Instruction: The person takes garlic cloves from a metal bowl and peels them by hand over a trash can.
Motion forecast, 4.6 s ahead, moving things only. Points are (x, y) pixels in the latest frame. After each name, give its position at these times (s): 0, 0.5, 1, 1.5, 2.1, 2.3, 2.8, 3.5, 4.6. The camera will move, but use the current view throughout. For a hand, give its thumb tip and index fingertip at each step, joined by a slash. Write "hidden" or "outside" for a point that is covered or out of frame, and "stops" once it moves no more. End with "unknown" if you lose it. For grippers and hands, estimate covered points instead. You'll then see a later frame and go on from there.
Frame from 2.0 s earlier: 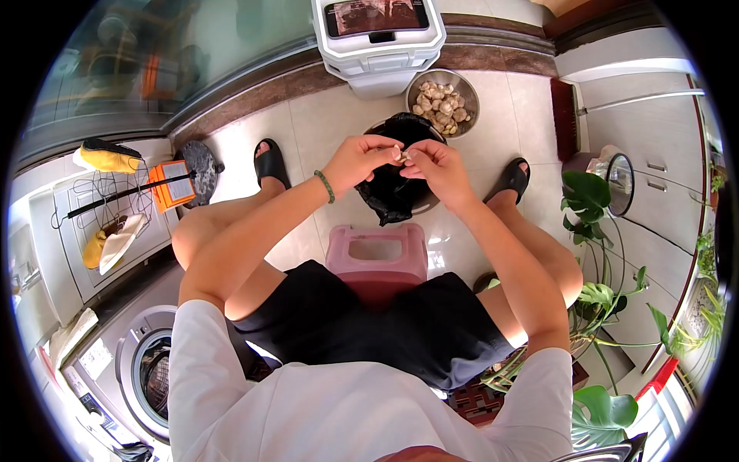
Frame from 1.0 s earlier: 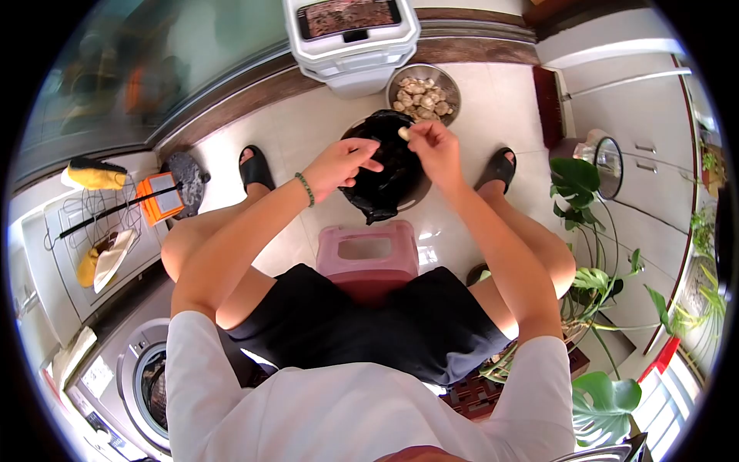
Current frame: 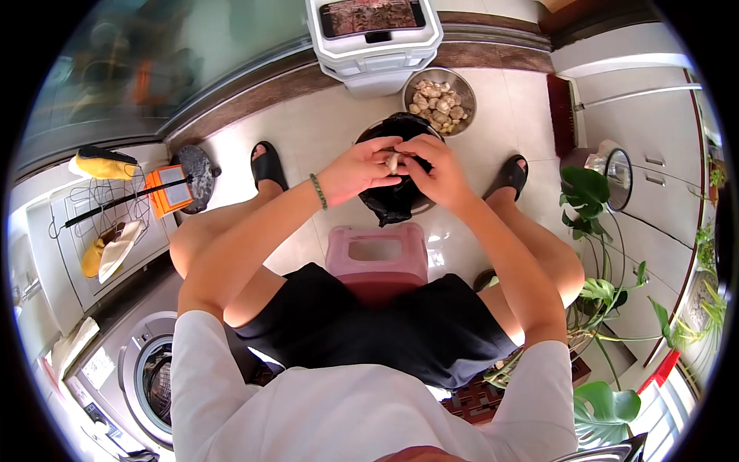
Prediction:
left hand: (393, 169)/(403, 144) (390, 162)/(396, 146) (388, 163)/(392, 151) (390, 164)/(392, 153) (392, 165)/(395, 147) (389, 159)/(392, 147) (394, 162)/(399, 153) (397, 154)/(405, 157) (397, 166)/(399, 159)
right hand: (409, 161)/(402, 150) (404, 169)/(399, 155) (397, 166)/(397, 160) (398, 168)/(399, 164) (400, 158)/(397, 151) (404, 156)/(399, 149) (404, 155)/(401, 151) (401, 155)/(413, 163) (406, 169)/(409, 168)

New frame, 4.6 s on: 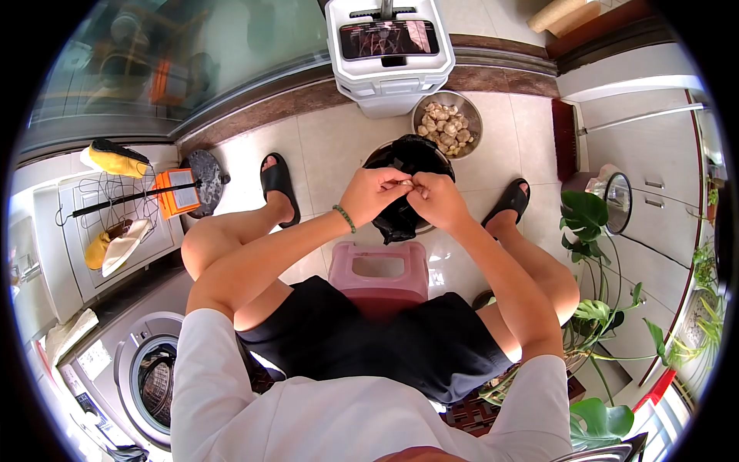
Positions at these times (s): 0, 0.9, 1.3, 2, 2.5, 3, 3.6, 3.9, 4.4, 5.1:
left hand: (405, 187)/(408, 181) (403, 190)/(410, 182) (403, 191)/(410, 186) (404, 178)/(408, 173) (406, 183)/(408, 176) (408, 184)/(413, 181) (399, 165)/(404, 166) (401, 168)/(405, 171) stops
right hand: (413, 190)/(416, 190) (406, 192)/(411, 195) (406, 196)/(410, 201) (418, 179)/(419, 179) (416, 181)/(417, 180) (417, 179)/(420, 182) (415, 184)/(416, 173) (415, 184)/(416, 176) (424, 177)/(425, 175) (417, 184)/(421, 184)

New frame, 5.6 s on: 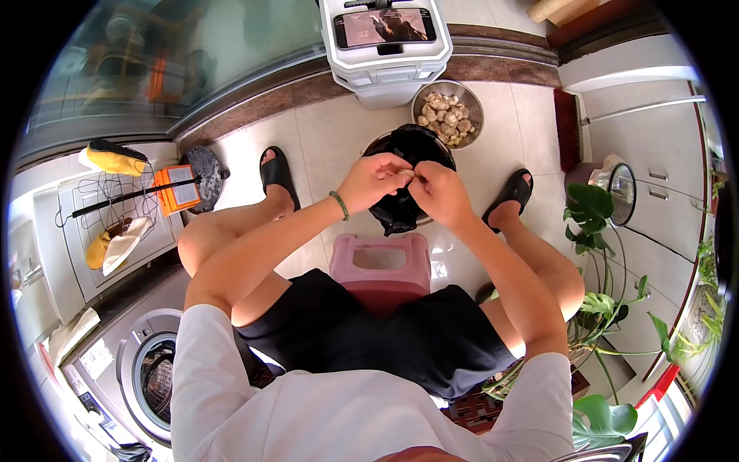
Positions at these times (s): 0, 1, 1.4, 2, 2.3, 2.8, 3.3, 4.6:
right hand: (414, 181)/(421, 183) (423, 171)/(419, 167) (484, 390)/(442, 349) (435, 169)/(433, 154) (424, 179)/(424, 163) (421, 179)/(422, 174) (412, 185)/(419, 184) (413, 180)/(411, 174)

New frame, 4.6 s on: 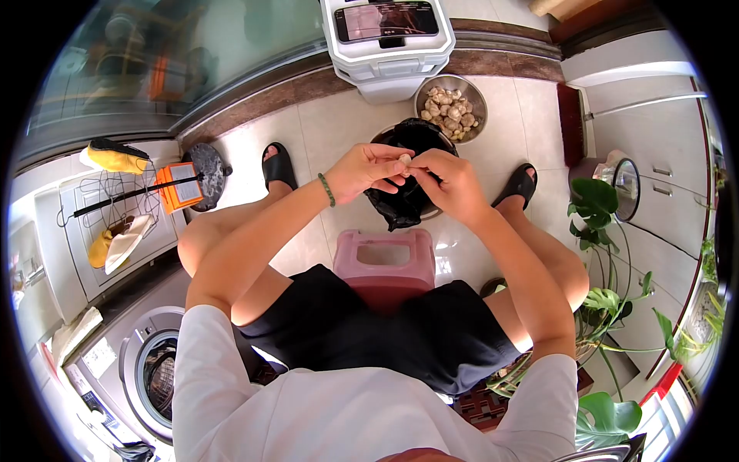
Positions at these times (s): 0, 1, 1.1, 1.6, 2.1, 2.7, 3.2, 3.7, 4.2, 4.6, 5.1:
garlic clove with papery skin: (405, 161) (404, 161) (406, 163) (409, 170) (411, 175) (415, 164) (414, 172) (408, 156) (414, 158) (415, 160) (410, 146)
left hand: (402, 163)/(411, 156) (401, 167)/(406, 155) (403, 168)/(407, 157) (406, 178)/(410, 168) (408, 184)/(412, 175) (412, 164)/(420, 157) (412, 170)/(419, 171) (404, 153)/(419, 154) (410, 160)/(417, 153) (410, 161)/(418, 153) (408, 145)/(419, 145)
right hand: (417, 173)/(415, 167) (417, 172)/(418, 167) (417, 173)/(419, 167) (419, 181)/(422, 174) (418, 186)/(423, 179) (417, 173)/(421, 176) (429, 167)/(431, 169) (430, 169)/(429, 163) (424, 171)/(428, 165) (423, 169)/(428, 164) (421, 159)/(429, 153)

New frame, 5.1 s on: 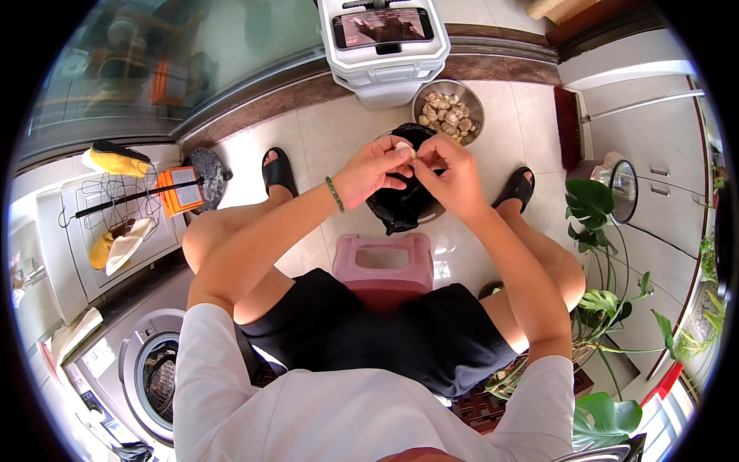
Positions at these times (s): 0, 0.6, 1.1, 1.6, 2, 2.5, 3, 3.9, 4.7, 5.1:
garlic clove with papery skin: (405, 150) (407, 154) (405, 154) (404, 162) (406, 165) (407, 159) (407, 157) (407, 156) (412, 164) (412, 165)
left hand: (404, 149)/(415, 149) (409, 155)/(417, 157) (407, 153)/(416, 159) (405, 158)/(415, 163) (407, 163)/(416, 167) (407, 156)/(415, 163) (406, 152)/(419, 156) (405, 154)/(412, 147) (409, 163)/(409, 158) (412, 170)/(414, 160)
right hand: (416, 163)/(424, 157) (418, 167)/(417, 150) (421, 163)/(413, 142) (422, 172)/(402, 153) (423, 176)/(402, 157) (418, 170)/(410, 151) (423, 166)/(421, 161) (418, 171)/(425, 166) (422, 175)/(428, 169) (418, 175)/(424, 172)

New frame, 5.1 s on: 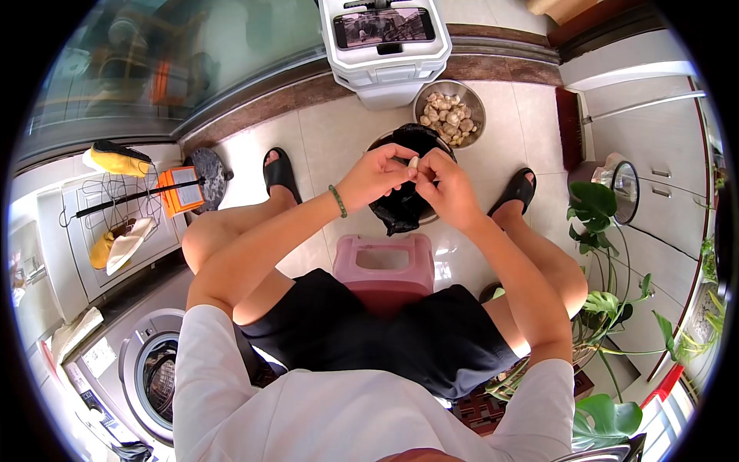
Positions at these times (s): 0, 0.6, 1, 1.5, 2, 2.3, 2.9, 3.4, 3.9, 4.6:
left hand: (413, 170)/(416, 161) (402, 166)/(416, 170) (400, 157)/(418, 157) (405, 157)/(407, 158) (407, 156)/(411, 160) (412, 161)/(415, 163) (414, 172)/(417, 167) (407, 161)/(411, 155) (406, 170)/(409, 157) (408, 184)/(418, 170)
right hand: (419, 176)/(425, 173) (432, 171)/(436, 171) (432, 175)/(435, 174) (422, 173)/(424, 164) (425, 166)/(425, 160) (429, 165)/(433, 162) (433, 159)/(440, 157) (419, 171)/(424, 166) (418, 174)/(421, 171) (435, 167)/(439, 167)

